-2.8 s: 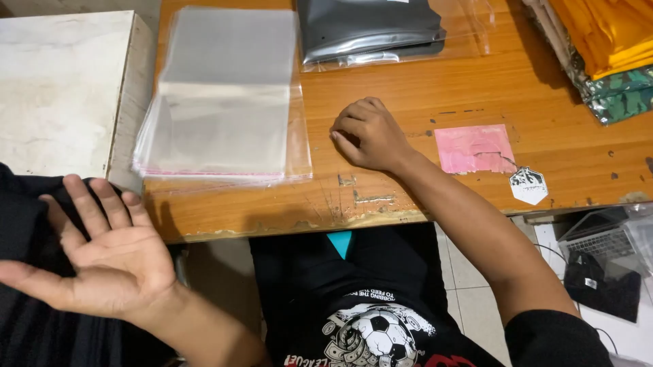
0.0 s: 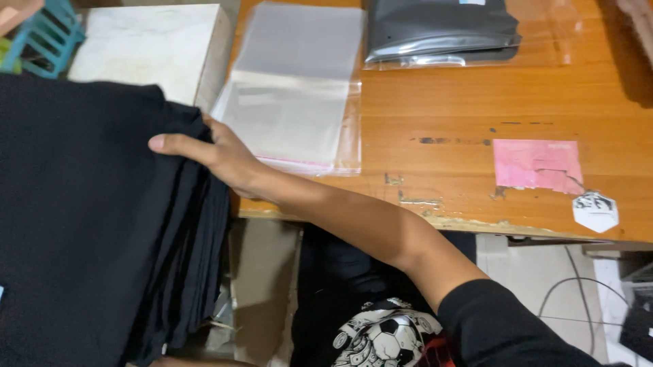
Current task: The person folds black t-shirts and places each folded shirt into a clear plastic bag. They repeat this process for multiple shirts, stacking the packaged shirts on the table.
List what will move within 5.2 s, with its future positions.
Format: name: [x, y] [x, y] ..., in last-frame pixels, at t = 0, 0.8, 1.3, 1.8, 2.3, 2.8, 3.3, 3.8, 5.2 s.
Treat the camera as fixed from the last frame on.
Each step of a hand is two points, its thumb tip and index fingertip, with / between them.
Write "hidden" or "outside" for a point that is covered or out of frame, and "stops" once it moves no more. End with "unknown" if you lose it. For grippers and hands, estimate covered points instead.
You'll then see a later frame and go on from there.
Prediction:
stack of folded black t-shirts: [92, 214] [553, 136] [558, 152] [577, 146] [518, 134] [577, 117] outside outside outside
right hand: [150, 141]/[160, 123] outside/[650, 166] outside outside [583, 117]/[584, 98] [643, 94]/[635, 91] outside outside outside

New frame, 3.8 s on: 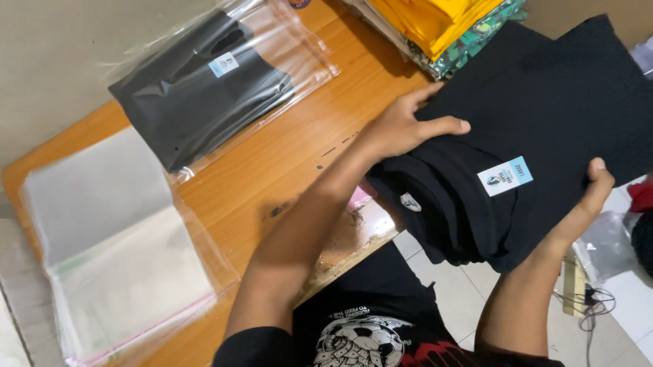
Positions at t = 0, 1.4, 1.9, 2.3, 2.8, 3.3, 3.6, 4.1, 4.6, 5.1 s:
stack of folded black t-shirts: [515, 143] [521, 104] [457, 133] stops
black t-shirt with size sticker: hidden hidden hidden [435, 193] [282, 236] [296, 217] [284, 228] [286, 223] [292, 221] [289, 230]
left hand: [461, 127]/[452, 92] [412, 143]/[357, 101] [411, 148]/[365, 71] [360, 253]/[360, 172] [267, 294]/[245, 257] [212, 191]/[202, 181] [272, 209]/[253, 182] [275, 252]/[237, 231] [265, 237]/[228, 222] [244, 224]/[231, 201]
right hand: [593, 162]/[581, 136] [632, 66]/[643, 71] unknown

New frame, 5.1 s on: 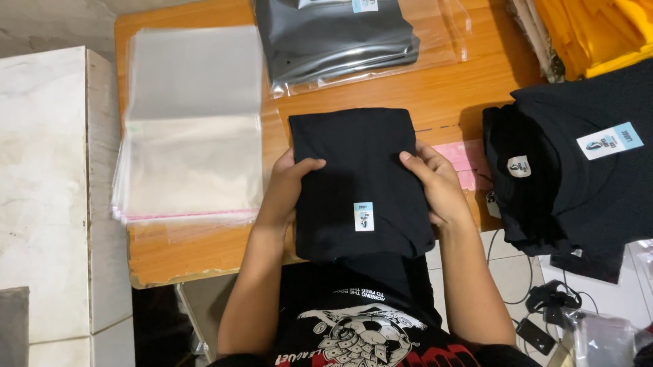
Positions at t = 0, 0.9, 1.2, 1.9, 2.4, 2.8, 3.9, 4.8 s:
black t-shirt with size sticker: [359, 183] [373, 188] [368, 203] [342, 195] [377, 221] [385, 221] [412, 201] [445, 216]
clear plastic bag: hidden hidden hidden hidden hidden [208, 150] [263, 146] [315, 169]
left hand: [324, 158]/[316, 134] [366, 166]/[344, 120] [372, 173]/[373, 127] [321, 130]/[305, 104] [372, 182]/[351, 142] [327, 221]/[303, 178] [285, 184]/[291, 177] [352, 197]/[353, 192]
right hand: [399, 153]/[397, 141] [365, 183]/[369, 121] [367, 206]/[360, 141] [377, 241]/[357, 192] [384, 244]/[369, 198] [386, 198]/[381, 185] [419, 171]/[407, 165] [457, 180]/[441, 176]

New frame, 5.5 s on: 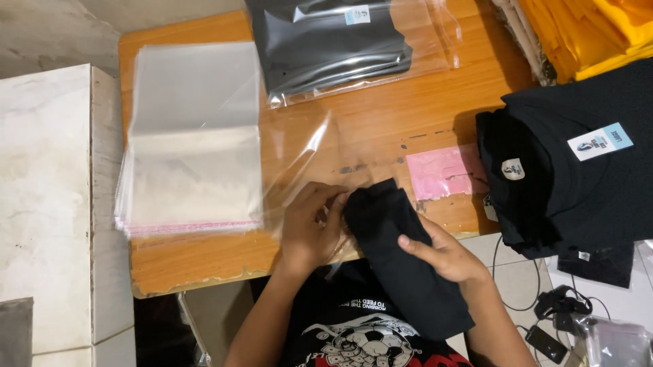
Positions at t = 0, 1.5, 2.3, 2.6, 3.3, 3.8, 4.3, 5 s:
black t-shirt with size sticker: [403, 257] [347, 260] [356, 280] [354, 284] [363, 272] [367, 278] [371, 261] [384, 247]
clear plastic bag: [311, 178] [317, 217] [337, 226] [337, 219] [351, 241] [353, 258] [357, 255] [376, 245]
left hand: [344, 196]/[348, 190] [327, 251]/[258, 222] [329, 264]/[284, 223] [336, 272]/[276, 219] [360, 286]/[318, 219] [367, 304]/[329, 232] [399, 344]/[353, 253] [316, 276]/[305, 226]
right hand: [404, 238]/[389, 213] [354, 241]/[345, 212] [361, 254]/[354, 237] [359, 258]/[357, 233] [370, 255]/[391, 219] [376, 260]/[380, 236] [383, 237]/[386, 191] [387, 216]/[403, 165]

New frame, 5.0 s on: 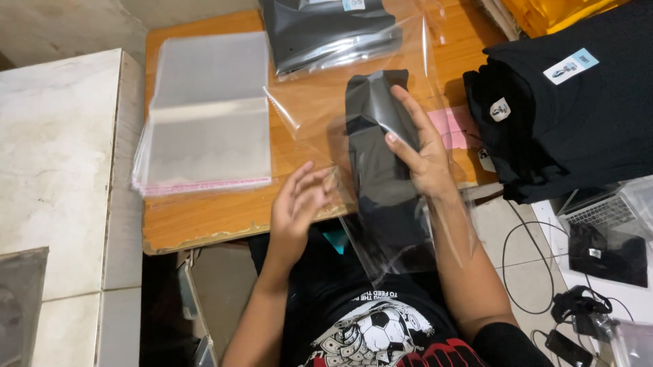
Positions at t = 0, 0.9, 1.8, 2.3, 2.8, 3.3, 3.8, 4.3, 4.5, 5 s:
black t-shirt with size sticker: [386, 168] [379, 181] [381, 173] [377, 178] [363, 181] [365, 173] [357, 160] [344, 144] [340, 144] [340, 139]
clear plastic bag: [377, 153] [368, 166] [371, 170] [366, 171] [359, 169] [362, 168] [362, 168] [359, 162] stops
left hand: [323, 198]/[311, 165] [342, 160]/[311, 138] [291, 145]/[289, 135] [287, 150]/[296, 137] [291, 151]/[297, 142] [293, 149]/[288, 140] [290, 153]/[288, 144] [292, 146]/[290, 133] [292, 147]/[289, 133] [291, 151]/[272, 138]
right hand: [387, 135]/[399, 87] [360, 150]/[338, 112] [339, 178]/[338, 157] [339, 171]/[339, 138] [314, 181]/[329, 129] [331, 195]/[356, 144] [323, 201]/[350, 141] [315, 184]/[335, 124] [317, 184]/[330, 123] [343, 219]/[394, 140]

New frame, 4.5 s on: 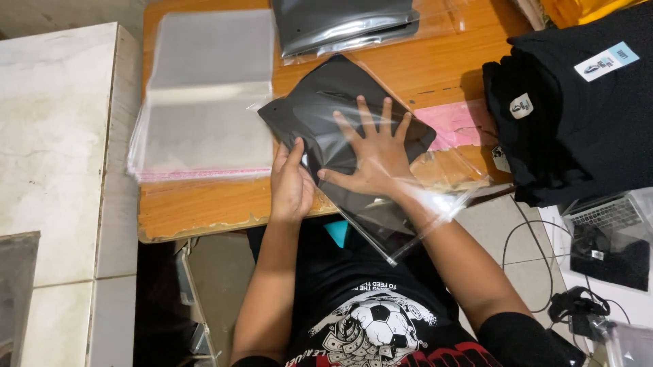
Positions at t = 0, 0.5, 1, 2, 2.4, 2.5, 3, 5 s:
black t-shirt with size sticker: [347, 138] [348, 132] [341, 143] [331, 155] [330, 151] [324, 126] outside outside
clear plastic bag: [365, 155] [366, 152] [363, 161] [361, 156] [360, 149] [354, 124] outside outside
left hand: [296, 139]/[293, 123] [294, 143]/[275, 128] [301, 164]/[233, 145] [274, 165]/[250, 162] [266, 150]/[260, 151] [253, 131]/[244, 127] outside [305, 20]/outside
right hand: [321, 180]/[337, 115] [346, 218]/[405, 137] [382, 217]/[422, 153] [457, 197]/[473, 172] [470, 134]/[493, 96] [483, 101]/[506, 57] outside outside

